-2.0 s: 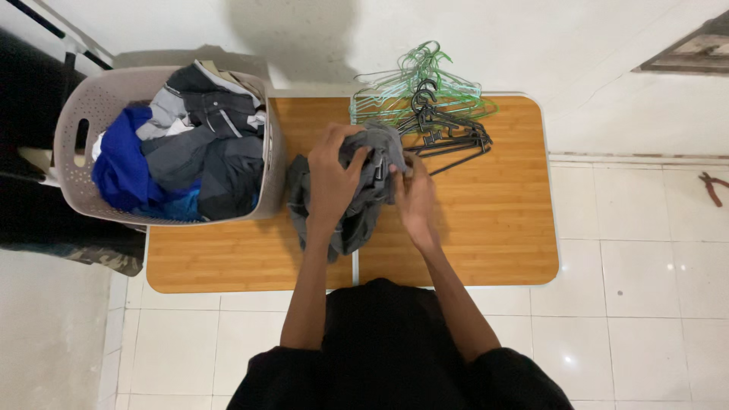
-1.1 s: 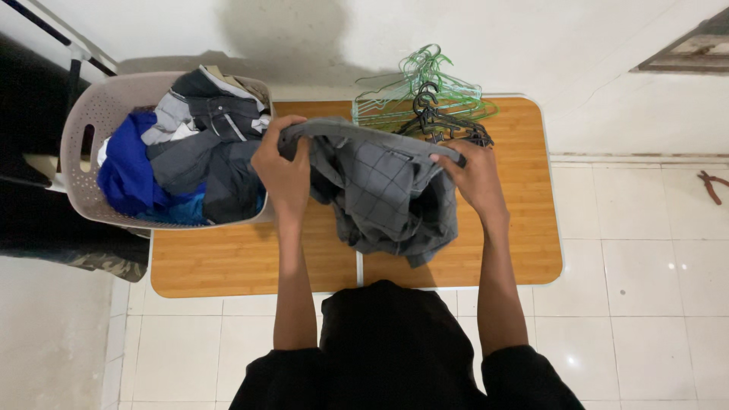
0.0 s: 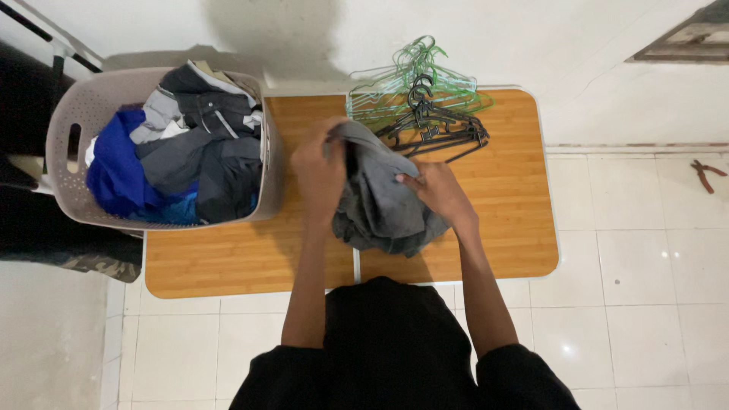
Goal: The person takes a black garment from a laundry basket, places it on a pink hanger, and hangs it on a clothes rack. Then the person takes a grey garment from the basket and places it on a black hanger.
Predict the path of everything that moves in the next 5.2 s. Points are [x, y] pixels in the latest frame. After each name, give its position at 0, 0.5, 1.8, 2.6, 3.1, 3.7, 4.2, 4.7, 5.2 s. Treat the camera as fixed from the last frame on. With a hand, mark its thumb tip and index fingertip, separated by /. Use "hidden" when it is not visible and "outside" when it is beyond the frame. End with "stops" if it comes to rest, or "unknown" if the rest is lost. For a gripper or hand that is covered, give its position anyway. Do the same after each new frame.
grey checked shirt: [382, 199] [375, 177] [394, 183] [391, 196] [402, 177] [373, 198] [376, 204] [386, 178] [378, 200]
left hand: [339, 139]/[342, 121] [317, 137]/[319, 119] [371, 183]/[366, 170] [381, 153]/[380, 142] [358, 143]/[358, 138] [371, 138]/[371, 130] [379, 168]/[368, 143] [333, 140]/[334, 135] [379, 159]/[372, 143]
right hand: [400, 174]/[402, 159] [416, 163]/[422, 155] [444, 145]/[451, 135] [411, 163]/[410, 155] [463, 136]/[460, 128] [380, 160]/[385, 150] [392, 150]/[398, 143] [438, 133]/[447, 132] [396, 156]/[395, 148]

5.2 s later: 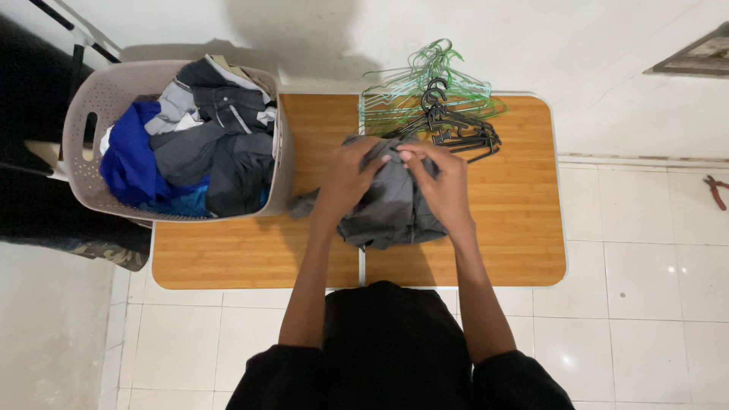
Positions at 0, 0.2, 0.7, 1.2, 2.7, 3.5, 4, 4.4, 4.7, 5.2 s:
grey checked shirt: [387, 199] [393, 191] [379, 189] [387, 200] [402, 179] [397, 185] [404, 190] [401, 188] [400, 199] [383, 198]
black plastic hanger: [460, 139] [460, 139] [460, 139] [460, 139] [463, 138] [454, 159] [504, 137] [465, 148] [427, 152] [403, 144]
left hand: [390, 158]/[384, 142] [367, 158]/[364, 144] [352, 148]/[356, 138] [380, 161]/[379, 147] [359, 135]/[355, 135] [370, 151]/[364, 153] [366, 145]/[361, 146] [362, 137]/[356, 136] [389, 149]/[383, 146] [386, 149]/[372, 136]
right hand: [408, 156]/[407, 148] [428, 147]/[429, 136] [402, 163]/[401, 145] [402, 172]/[401, 146] [452, 135]/[453, 132] [434, 157]/[439, 144] [490, 137]/[495, 129] [452, 150]/[459, 143] [412, 152]/[419, 144] [395, 146]/[404, 134]

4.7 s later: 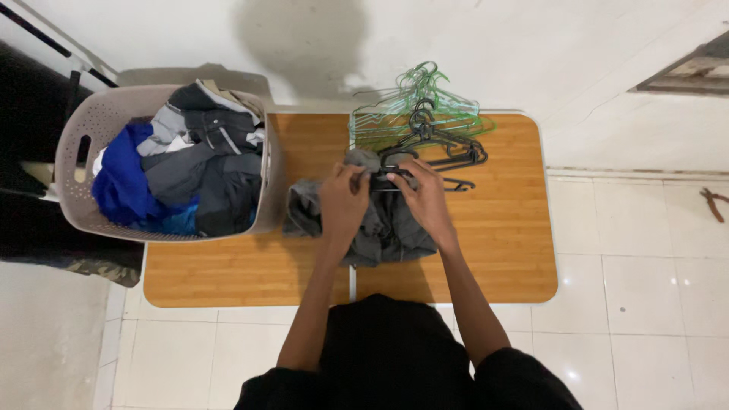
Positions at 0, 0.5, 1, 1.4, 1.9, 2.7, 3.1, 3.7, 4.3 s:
grey checked shirt: [378, 222] [357, 224] [358, 215] [361, 216] [376, 210] [377, 197] [399, 189] [399, 184] [378, 189]
black plastic hanger: [399, 180] [373, 174] [378, 156] [376, 162] [369, 171] [360, 160] [367, 161] [363, 161] [369, 166]
left hand: [366, 174]/[360, 171] [358, 177]/[346, 164] [349, 166]/[341, 151] [339, 169]/[331, 155] [331, 176]/[327, 168] [347, 168]/[343, 159] [359, 174]/[351, 163] [354, 172]/[348, 160] [375, 198]/[373, 182]
right hand: [389, 176]/[396, 168] [370, 172]/[379, 160] [401, 175]/[413, 176] [409, 182]/[414, 181] [470, 150]/[476, 143] [387, 196]/[380, 182] [366, 203]/[380, 174] [363, 213]/[370, 198] [382, 195]/[387, 185]

